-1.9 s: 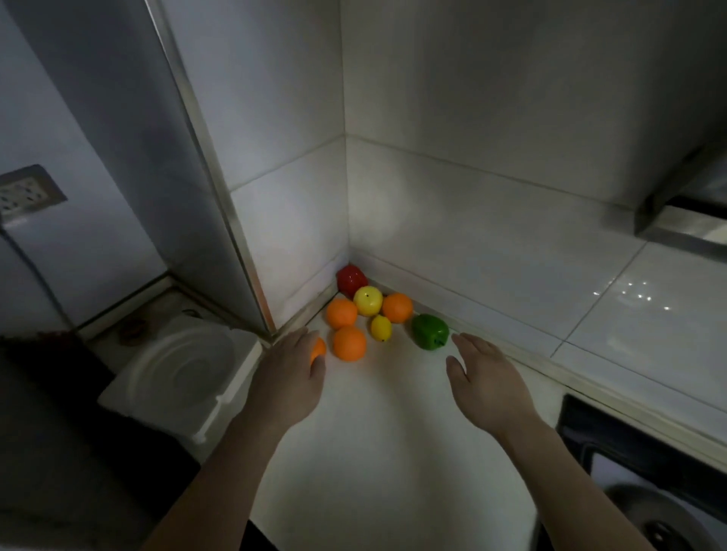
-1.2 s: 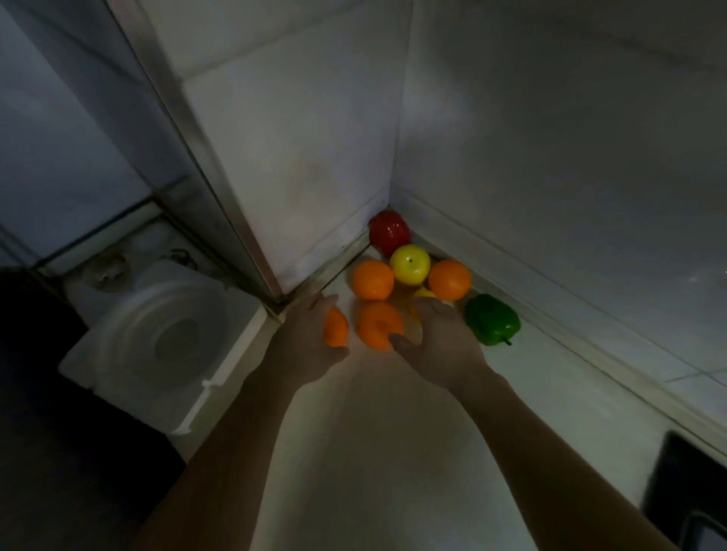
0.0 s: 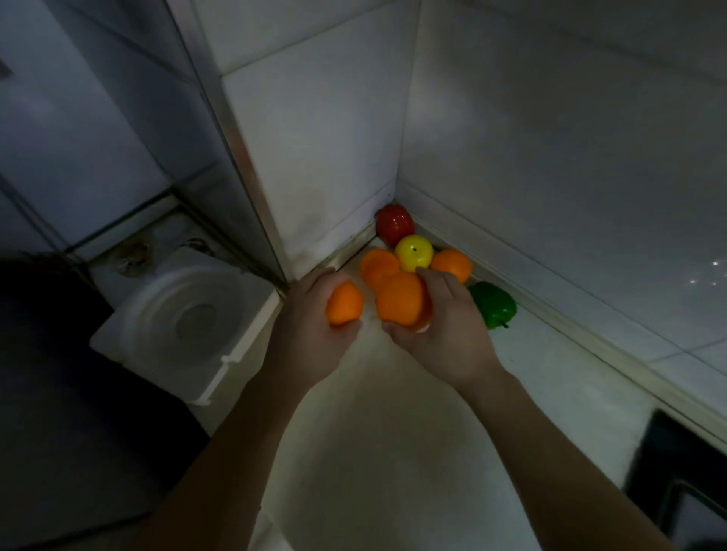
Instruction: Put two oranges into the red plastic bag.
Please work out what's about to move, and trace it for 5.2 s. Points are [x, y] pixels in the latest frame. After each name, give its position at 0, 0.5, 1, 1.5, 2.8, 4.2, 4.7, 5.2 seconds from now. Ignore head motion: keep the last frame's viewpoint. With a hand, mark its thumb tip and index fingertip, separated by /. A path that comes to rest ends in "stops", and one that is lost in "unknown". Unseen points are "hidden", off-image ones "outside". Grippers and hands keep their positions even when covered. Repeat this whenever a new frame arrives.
small orange: [343, 302] [348, 382] outside outside hidden hidden hidden hidden
orange: [402, 299] [456, 382] outside hidden hidden hidden hidden hidden
left hand: [365, 323]/[348, 276] [385, 416]/[359, 330] outside/[407, 499] outside unknown
right hand: [385, 325]/[416, 266] [413, 423]/[486, 319] outside unknown

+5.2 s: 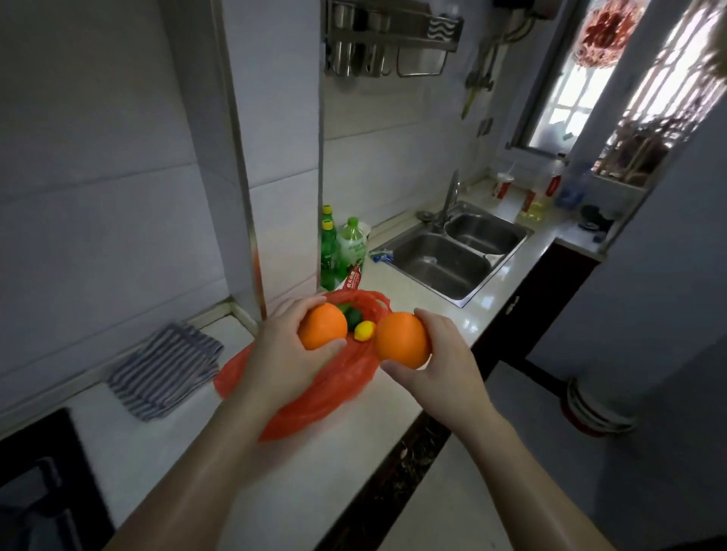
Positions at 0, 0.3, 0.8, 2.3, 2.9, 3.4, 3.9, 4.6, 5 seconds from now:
small orange: [323, 327] [326, 308] [330, 311] [324, 345] stops
orange: [402, 341] [393, 314] [373, 315] [349, 356] [351, 356] [353, 348] stops
left hand: [345, 339]/[326, 295] [344, 312]/[327, 277] [352, 306]/[333, 283] [341, 336]/[320, 318] [343, 342]/[322, 321] [340, 329]/[318, 310] [326, 296]/[307, 285] [273, 292]/[259, 287] [246, 310]/[237, 304]
right hand: [382, 362]/[412, 305] [377, 326]/[398, 281] [372, 317]/[377, 283] [350, 349]/[346, 319] [354, 349]/[348, 318] [358, 334]/[352, 306] [361, 289]/[354, 276] [348, 263]/[345, 254] [348, 272]/[344, 259]

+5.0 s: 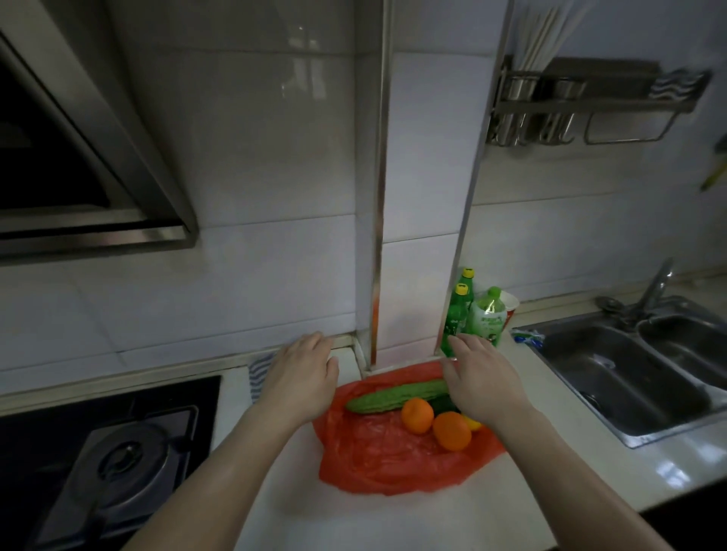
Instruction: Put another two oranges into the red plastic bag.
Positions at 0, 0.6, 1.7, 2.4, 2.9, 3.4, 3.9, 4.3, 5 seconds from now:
left hand: [333, 355]/[332, 346] [310, 389]/[297, 366] outside outside unknown
right hand: [444, 351]/[448, 335] [426, 357]/[423, 340] outside/[27, 451] outside outside outside outside outside outside

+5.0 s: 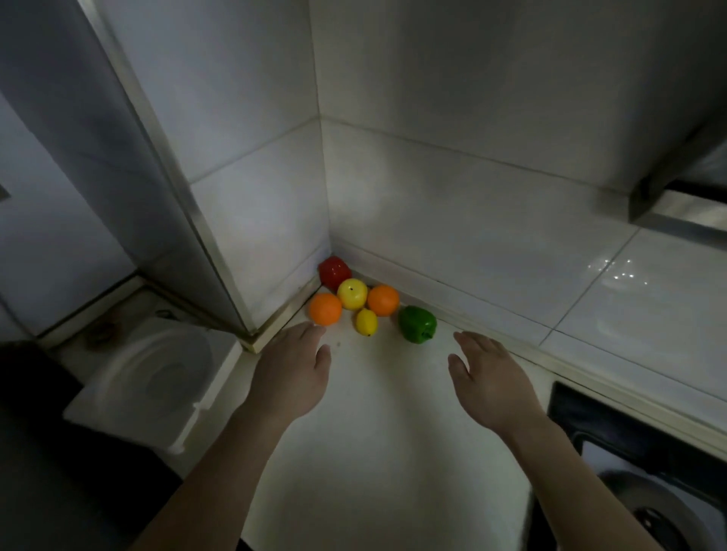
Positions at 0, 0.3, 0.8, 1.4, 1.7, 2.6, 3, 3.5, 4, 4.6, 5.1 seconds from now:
orange: [325, 309] [325, 309] [330, 307] [330, 312] [329, 306] [329, 337] [324, 391] [346, 500] outside outside hidden
orange: [383, 300] [383, 300] [383, 300] [380, 298] [385, 294] [423, 338] [439, 416] outside outside hidden hidden
left hand: [328, 342]/[326, 323] [338, 321]/[327, 294] [341, 308]/[327, 280] [336, 318]/[331, 295] [338, 312]/[329, 286] [353, 365]/[327, 302] [349, 435]/[319, 355] outside/[339, 476] outside unknown
right hand: [453, 351]/[458, 326] [419, 317]/[426, 295] [381, 303]/[386, 272] [378, 306]/[383, 274] [381, 303]/[388, 275] [413, 372]/[442, 307] [422, 460]/[469, 383] outside unknown

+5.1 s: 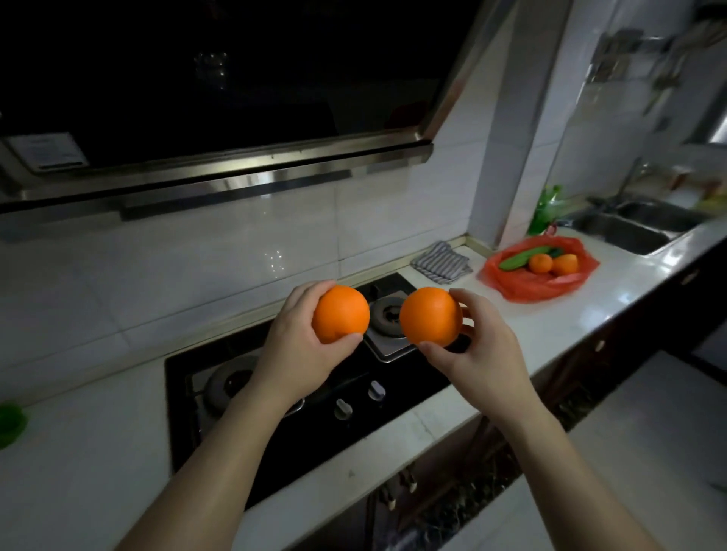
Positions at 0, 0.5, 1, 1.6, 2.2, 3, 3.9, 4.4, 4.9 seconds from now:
orange: [341, 315] [493, 267] [541, 227] [609, 208] [592, 199] [550, 236] [532, 261] [532, 262] [537, 255]
orange: [431, 318] [583, 274] [612, 236] [673, 212] [640, 203] [581, 239] [556, 266] [555, 267] [561, 259]
left hand: [359, 334]/[336, 278] [498, 287]/[477, 239] [548, 245]/[533, 208] [613, 224]/[594, 192] [595, 212]/[577, 189] [558, 243]/[538, 230] [540, 265]/[523, 253] [540, 267]/[522, 253] [543, 258]/[524, 245]
right hand: [420, 345]/[448, 289] [559, 303]/[585, 254] [592, 261]/[621, 222] [652, 235]/[673, 203] [627, 222]/[637, 195] [578, 248]/[572, 234] [558, 273]/[550, 259] [557, 275]/[549, 259] [562, 265]/[556, 251]

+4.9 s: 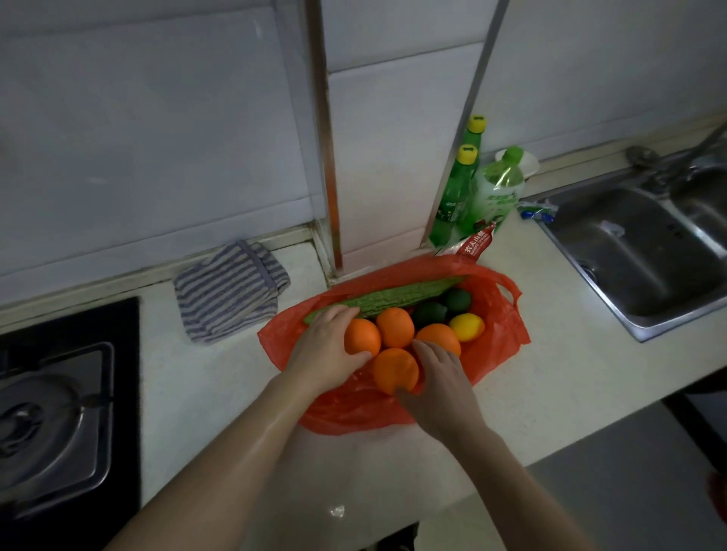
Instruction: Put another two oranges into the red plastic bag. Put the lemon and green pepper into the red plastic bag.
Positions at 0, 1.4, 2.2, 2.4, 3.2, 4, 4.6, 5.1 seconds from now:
orange: [361, 339] [357, 362] [357, 362] [357, 362] hidden hidden hidden hidden
orange: [395, 371] [398, 400] [398, 400] [398, 400] hidden hidden hidden hidden
left hand: [372, 348]/[357, 301] outside/[179, 422] outside outside unknown
right hand: [395, 383]/[413, 334] [516, 436]/[499, 365] outside/[17, 490] outside unknown

